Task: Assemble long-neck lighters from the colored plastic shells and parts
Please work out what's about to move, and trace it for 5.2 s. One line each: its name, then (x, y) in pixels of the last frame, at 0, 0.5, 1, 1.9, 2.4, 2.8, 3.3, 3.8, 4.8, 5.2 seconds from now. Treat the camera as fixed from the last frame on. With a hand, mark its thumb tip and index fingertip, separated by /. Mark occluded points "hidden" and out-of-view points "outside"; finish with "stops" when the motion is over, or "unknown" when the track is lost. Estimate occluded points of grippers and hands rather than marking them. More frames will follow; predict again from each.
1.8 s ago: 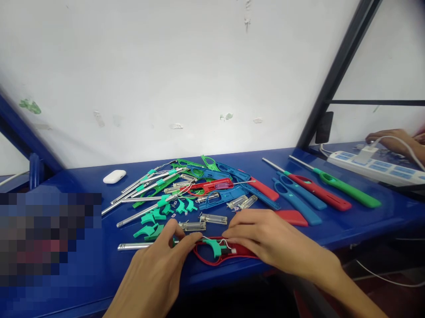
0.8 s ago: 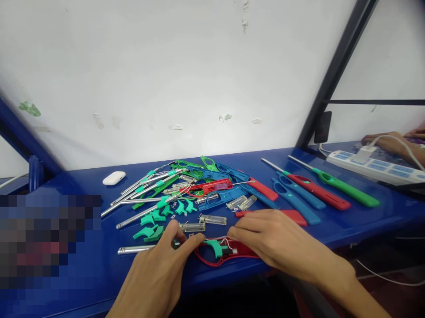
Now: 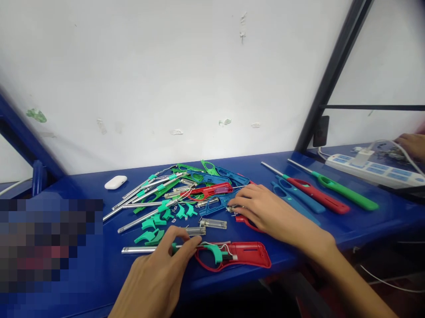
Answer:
clear fuel tank: (232, 208) (235, 206) (234, 206) (235, 206) (235, 206) (235, 206) (235, 206) (235, 207) (227, 191) (226, 189)
left hand: (176, 252)/(199, 239) (174, 245)/(185, 239) (167, 247)/(191, 245) (179, 249)/(196, 253) (176, 250)/(198, 253) (177, 258)/(201, 258) (184, 255)/(197, 256) (183, 235)/(187, 247) (189, 231)/(194, 243) (194, 215)/(195, 226)
right hand: (235, 210)/(228, 210) (233, 209)/(233, 208) (233, 209)/(231, 209) (231, 276)/(220, 250) (230, 269)/(220, 253) (230, 267)/(219, 251) (238, 225)/(226, 217) (236, 208)/(234, 210) (233, 188)/(230, 193) (227, 191)/(222, 189)

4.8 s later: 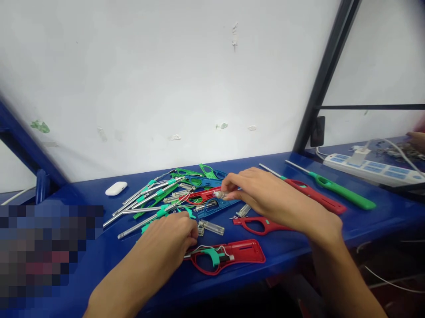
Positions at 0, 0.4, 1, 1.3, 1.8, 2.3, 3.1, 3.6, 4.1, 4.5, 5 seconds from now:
clear fuel tank: (222, 194) (221, 193) (212, 200) (210, 201) (209, 203) (203, 206) (233, 201) (236, 246) (232, 251) (232, 251) (237, 248)
small metal lever clip: hidden hidden (200, 204) (199, 204) (199, 204) (196, 207) (225, 204) (231, 256) (229, 260) (229, 260) (234, 259)
left hand: (187, 235)/(192, 247) (191, 219)/(192, 230) (202, 195)/(200, 202) (201, 196)/(201, 198) (203, 197)/(182, 202) (198, 198)/(171, 211) (207, 208)/(207, 205) (199, 251)/(210, 243) (200, 252)/(216, 247) (199, 250)/(213, 248) (198, 250)/(212, 247)
right hand: (228, 191)/(225, 197) (222, 194)/(218, 192) (211, 206)/(204, 200) (210, 205)/(203, 199) (211, 205)/(201, 200) (214, 204)/(204, 208) (236, 209)/(234, 213) (234, 242)/(223, 246) (229, 240)/(224, 246) (228, 240)/(221, 246) (233, 242)/(219, 244)

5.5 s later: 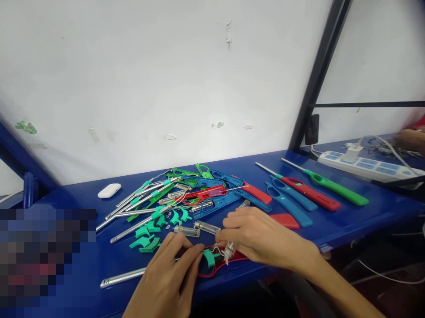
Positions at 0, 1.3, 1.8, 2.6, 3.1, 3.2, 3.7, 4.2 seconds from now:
clear fuel tank: (230, 250) (229, 235) (228, 236) (226, 238) (225, 239) (225, 237) (228, 238) (228, 244)
left hand: (195, 251)/(210, 247) (199, 244)/(215, 243) (200, 247)/(215, 246) (200, 248)/(214, 250) (201, 248)/(214, 252) (202, 248)/(214, 250) (222, 266)/(215, 240) (222, 262)/(219, 242)
right hand: (228, 238)/(223, 247) (224, 242)/(225, 239) (223, 243)/(224, 240) (221, 246)/(221, 244) (218, 247)/(220, 247) (219, 246)/(219, 243) (225, 242)/(220, 240) (229, 246)/(219, 244)

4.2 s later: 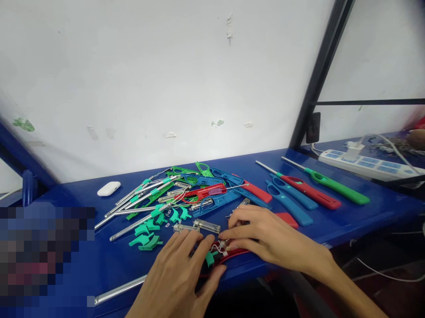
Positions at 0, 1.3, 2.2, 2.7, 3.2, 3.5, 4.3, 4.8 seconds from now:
red lighter cover shell: (285, 219) (285, 219) (285, 219) (266, 222) (261, 223) (236, 231) (213, 252) (214, 254)
left hand: (221, 260)/(219, 240) (219, 266)/(224, 253) (213, 267)/(218, 252) (191, 255)/(206, 243) (175, 263)/(182, 255) (173, 259)/(179, 240) (177, 263)/(187, 255) (171, 263)/(188, 264)
right hand: (229, 245)/(219, 242) (234, 244)/(222, 247) (274, 203)/(268, 200) (272, 224)/(270, 221) (277, 225)/(268, 218) (255, 233)/(246, 221) (223, 260)/(219, 245) (226, 261)/(221, 253)

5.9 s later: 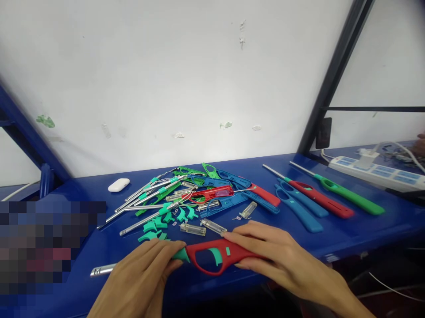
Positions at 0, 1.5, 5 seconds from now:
red lighter body with metal neck and green trigger: (215, 257) (218, 270) (222, 257)
red lighter cover shell: (228, 253) (230, 265) (233, 254)
left hand: (178, 258)/(188, 248) (153, 277)/(188, 260) (220, 270)/(227, 251)
right hand: (242, 266)/(220, 238) (244, 276)/(233, 252) (331, 186)/(327, 187)

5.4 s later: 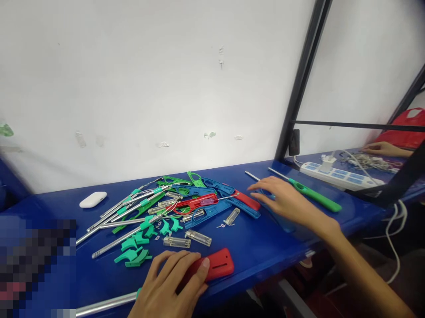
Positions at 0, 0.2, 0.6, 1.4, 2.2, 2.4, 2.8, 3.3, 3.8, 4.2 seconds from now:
red lighter body with metal neck and green trigger: (202, 269) (200, 269) (198, 270) (197, 269) (198, 269) (197, 269) (197, 268) (213, 262) stops
small purple-handled screwdriver: (208, 201) (208, 201) (214, 185) (239, 219) (234, 234) (233, 244) (238, 245) (237, 254) (247, 237) (248, 208)
right hand: (254, 193)/(249, 191) (227, 198)/(225, 196) (225, 187)/(223, 190) (236, 222)/(232, 220) (235, 235)/(230, 240) (240, 242)/(228, 247) (240, 243)/(232, 247) (236, 246)/(227, 254) (232, 228)/(233, 239) (244, 218)/(236, 221)

